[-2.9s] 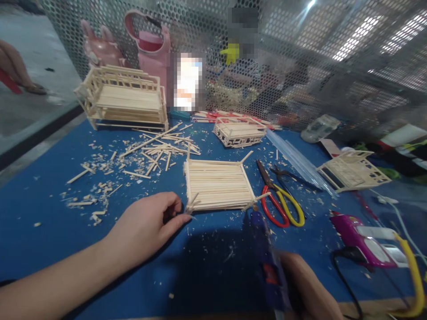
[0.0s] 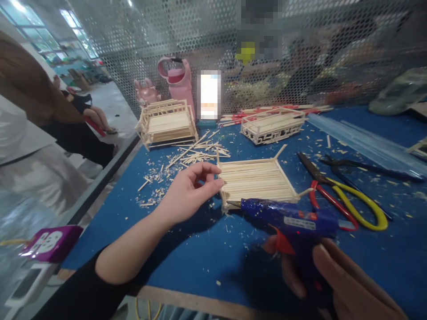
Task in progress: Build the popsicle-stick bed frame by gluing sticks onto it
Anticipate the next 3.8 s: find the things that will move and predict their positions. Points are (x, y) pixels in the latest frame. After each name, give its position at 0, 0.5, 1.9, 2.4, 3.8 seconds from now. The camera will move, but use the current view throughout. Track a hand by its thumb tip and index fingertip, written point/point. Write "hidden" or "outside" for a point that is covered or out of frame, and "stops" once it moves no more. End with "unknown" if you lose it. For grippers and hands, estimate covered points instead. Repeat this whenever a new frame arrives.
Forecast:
blue hot glue gun: (294, 224) (292, 221) (412, 125) (272, 112) (281, 112)
left hand: (225, 181)/(221, 175) (227, 183)/(222, 174) (223, 173)/(221, 176) (209, 164)/(213, 174) (203, 189)/(214, 189)
right hand: (307, 243)/(279, 249) (307, 231)/(284, 249) (378, 146)/(370, 129) (276, 113)/(271, 111) (301, 202)/(288, 203)

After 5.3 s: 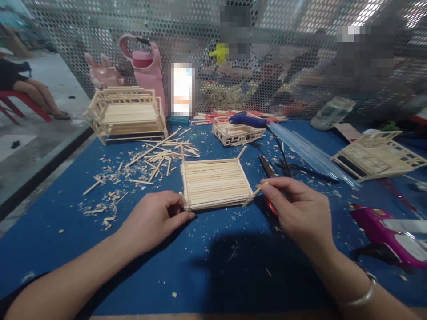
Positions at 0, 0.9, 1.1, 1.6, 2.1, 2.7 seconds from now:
left hand: (192, 214)/(181, 218) (187, 199)/(188, 204) (188, 200)/(189, 205) (186, 199)/(188, 205) (181, 198)/(187, 203) (179, 198)/(186, 203)

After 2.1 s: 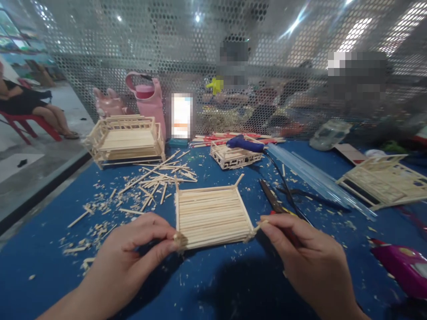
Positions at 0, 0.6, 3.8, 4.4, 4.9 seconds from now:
left hand: (173, 238)/(180, 244) (171, 237)/(178, 245) (151, 217)/(156, 210) (149, 217)/(156, 209) (154, 217)/(163, 209)

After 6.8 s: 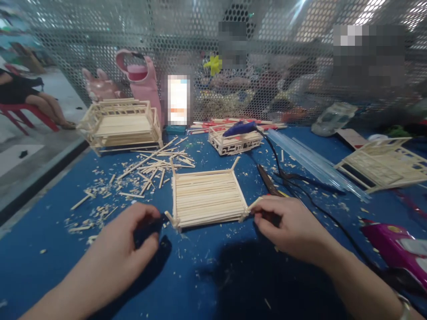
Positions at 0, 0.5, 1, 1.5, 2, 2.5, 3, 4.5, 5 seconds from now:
stick bed frame with four corner posts: (208, 196) (211, 197) (214, 189) (214, 189) (207, 188) (203, 189) (205, 189) (210, 186) (207, 189)
left hand: (159, 226)/(160, 216) (171, 211)/(173, 215) (178, 183)/(178, 185) (168, 183)/(175, 179) (215, 227)/(205, 225) (213, 228)/(203, 226) (208, 224)/(198, 216) (202, 229)/(198, 204) (176, 196)/(179, 198)
right hand: (258, 213)/(249, 221) (244, 227)/(235, 237) (231, 245)/(209, 235) (265, 212)/(255, 215) (218, 215)/(218, 219) (208, 212)/(211, 220) (208, 212)/(210, 221) unknown

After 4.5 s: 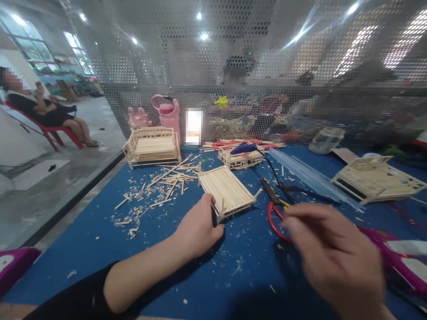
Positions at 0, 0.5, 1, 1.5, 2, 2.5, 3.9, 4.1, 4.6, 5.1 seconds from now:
left hand: (219, 226)/(216, 207) (198, 199)/(200, 202) (207, 202)/(215, 201) (224, 204)/(223, 195) (223, 213)/(221, 184) (225, 224)/(224, 217) (211, 220)/(230, 201) (211, 218)/(231, 202) (210, 222)/(232, 206) (204, 225)/(229, 206)

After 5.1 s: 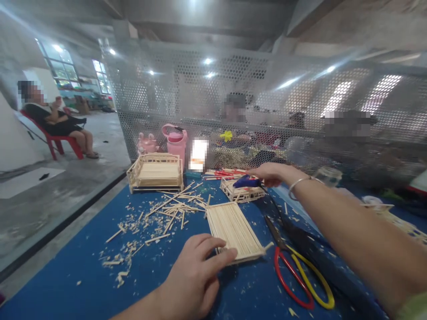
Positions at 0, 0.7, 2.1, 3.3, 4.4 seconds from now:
blue hot glue gun: (248, 181) (312, 158) (288, 286) outside (241, 213)
stick bed frame with four corner posts: (234, 231) (236, 233) (239, 236) (238, 237) (242, 241)
left hand: (208, 274)/(238, 254) (210, 267)/(238, 252) (213, 263)/(241, 253) (212, 257)/(239, 251) (207, 258)/(238, 252)
right hand: (248, 170)/(250, 172) (301, 169)/(289, 191) (296, 307)/outside outside/(263, 310) (240, 209)/(253, 210)

